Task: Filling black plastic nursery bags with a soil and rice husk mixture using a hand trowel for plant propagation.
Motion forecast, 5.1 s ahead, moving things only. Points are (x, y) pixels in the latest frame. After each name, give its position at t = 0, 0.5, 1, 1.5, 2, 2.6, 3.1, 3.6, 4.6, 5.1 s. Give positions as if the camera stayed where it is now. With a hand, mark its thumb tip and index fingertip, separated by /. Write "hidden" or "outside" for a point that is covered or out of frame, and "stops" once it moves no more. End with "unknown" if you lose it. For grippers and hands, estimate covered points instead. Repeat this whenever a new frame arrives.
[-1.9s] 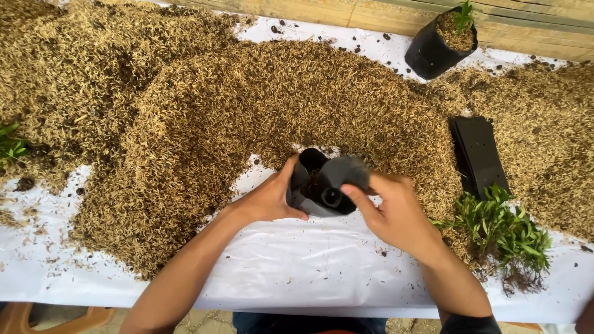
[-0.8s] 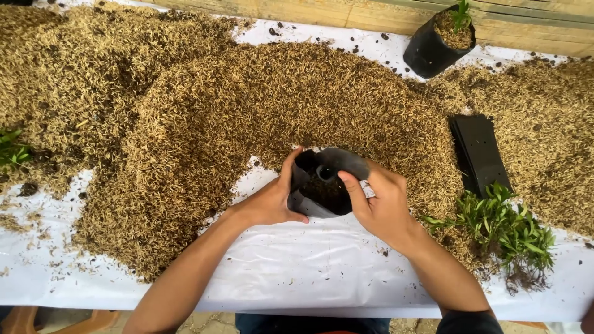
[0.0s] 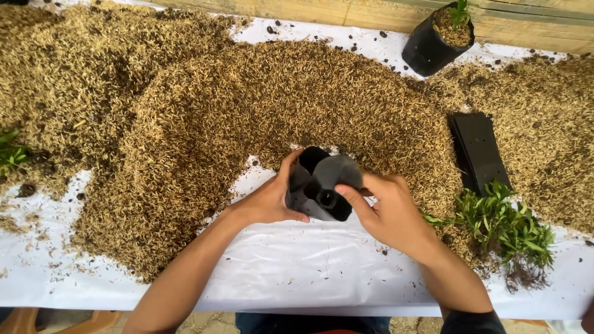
dark hand trowel: (334, 179) (337, 164) (344, 164) (339, 162) (336, 160) (335, 171) (338, 165) (338, 162) (353, 186) (354, 168)
left hand: (319, 227)/(309, 151) (313, 224)/(307, 154) (309, 219)/(309, 152) (314, 223)/(303, 142) (299, 202)/(300, 197) (304, 219)/(302, 215) (302, 213)/(306, 206) (288, 190)/(299, 191) (312, 221)/(305, 156) (311, 222)/(308, 160)
right hand: (344, 191)/(335, 186) (345, 172)/(337, 167) (352, 173)/(348, 173) (349, 168)/(342, 165) (341, 166)/(336, 165) (338, 178)/(337, 180) (345, 171)/(343, 172) (346, 171)/(340, 170) (362, 196)/(356, 189) (359, 175)/(357, 175)

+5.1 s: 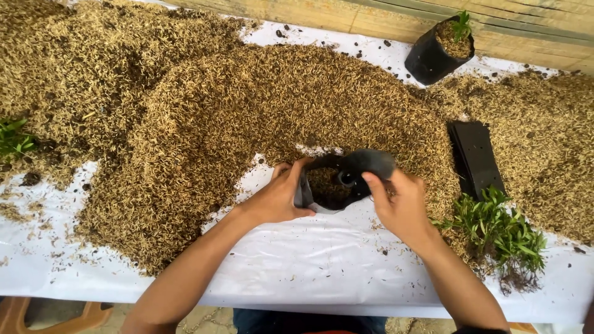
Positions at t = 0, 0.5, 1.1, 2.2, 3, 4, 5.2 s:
dark hand trowel: (360, 167) (348, 163) (360, 164) (355, 180) (346, 165) (377, 171) (359, 163)
right hand: (365, 174)/(363, 174) (353, 169)/(347, 163) (366, 170)/(364, 169) (363, 188)/(358, 189) (352, 170)/(346, 165) (384, 180)/(380, 179) (363, 167)/(362, 170)

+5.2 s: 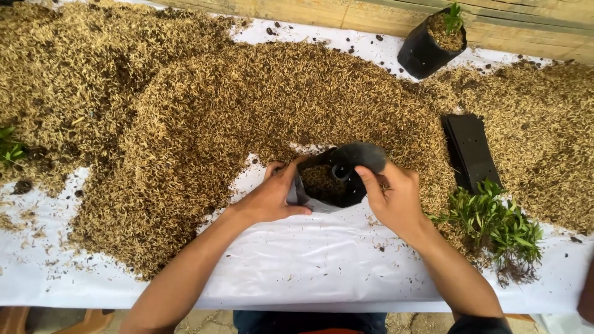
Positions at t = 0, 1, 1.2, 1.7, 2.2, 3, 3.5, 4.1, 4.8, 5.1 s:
dark hand trowel: (353, 161) (350, 163) (359, 163) (340, 163) (344, 160) (355, 175) (339, 158) (344, 161) (360, 179) (363, 169)
left hand: (320, 216)/(311, 156) (317, 216)/(310, 157) (316, 217)/(308, 159) (316, 217)/(308, 154) (312, 217)/(310, 155) (312, 219)/(306, 160) (312, 219)/(305, 161) (310, 217)/(308, 163) (308, 216)/(308, 163) (312, 217)/(306, 173)
right hand: (357, 164)/(355, 168) (355, 166)/(350, 165) (365, 169)/(362, 168) (344, 169)/(340, 165) (348, 166)/(345, 160) (363, 181)/(359, 179) (341, 162)/(340, 161) (351, 167)/(349, 164) (369, 185)/(364, 182) (372, 176)/(365, 173)

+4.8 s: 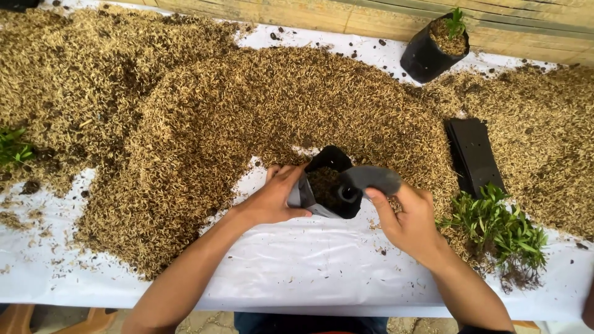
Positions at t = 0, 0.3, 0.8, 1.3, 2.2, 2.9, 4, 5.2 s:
dark hand trowel: (362, 183) (365, 173) (349, 170) (355, 167) (334, 181) (343, 165) (357, 186) (358, 178)
left hand: (310, 219)/(310, 167) (313, 220)/(308, 176) stops
right hand: (371, 189)/(366, 186) (374, 180)/(367, 177) (355, 176)/(350, 171) (364, 175)/(359, 166) (342, 185)/(337, 182) (349, 171)/(345, 165) (364, 194)/(357, 189) (361, 185)/(360, 182)

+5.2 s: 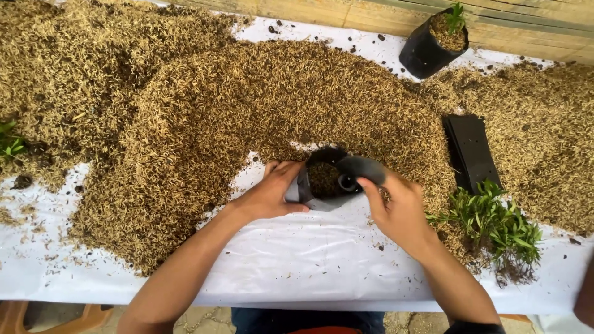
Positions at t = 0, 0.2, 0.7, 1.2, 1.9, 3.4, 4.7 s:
dark hand trowel: (356, 173) (365, 163) (356, 173) (334, 169) (354, 160) (352, 182) (350, 154)
right hand: (360, 180)/(358, 177) (372, 169)/(367, 167) (362, 179)/(361, 178) (344, 173)/(337, 169) (364, 167)/(358, 163) (360, 187)/(356, 185) (358, 159)/(354, 158)

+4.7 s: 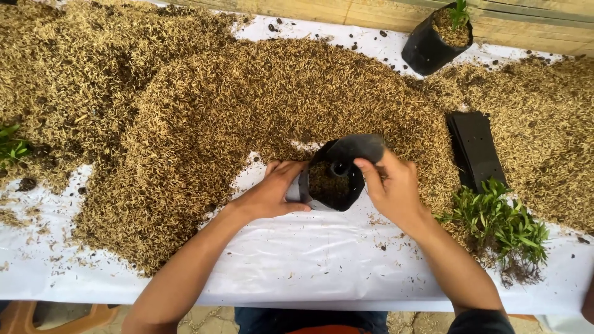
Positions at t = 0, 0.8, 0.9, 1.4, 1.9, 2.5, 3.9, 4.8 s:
dark hand trowel: (351, 154) (409, 222) (420, 245) (457, 230) (409, 223) (357, 154) (376, 177) (399, 158)
left hand: (311, 213)/(311, 167) (330, 244)/(328, 225) (338, 255)/(337, 232) (329, 233)/(340, 226) (304, 196)/(298, 158) (312, 218)/(309, 161) stops
right hand: (359, 158)/(354, 157) (427, 232)/(422, 222) (397, 255)/(388, 221) (396, 224)/(402, 218) (423, 249)/(426, 241) (364, 176)/(370, 173) (401, 190)/(396, 173) (422, 176)/(413, 169)

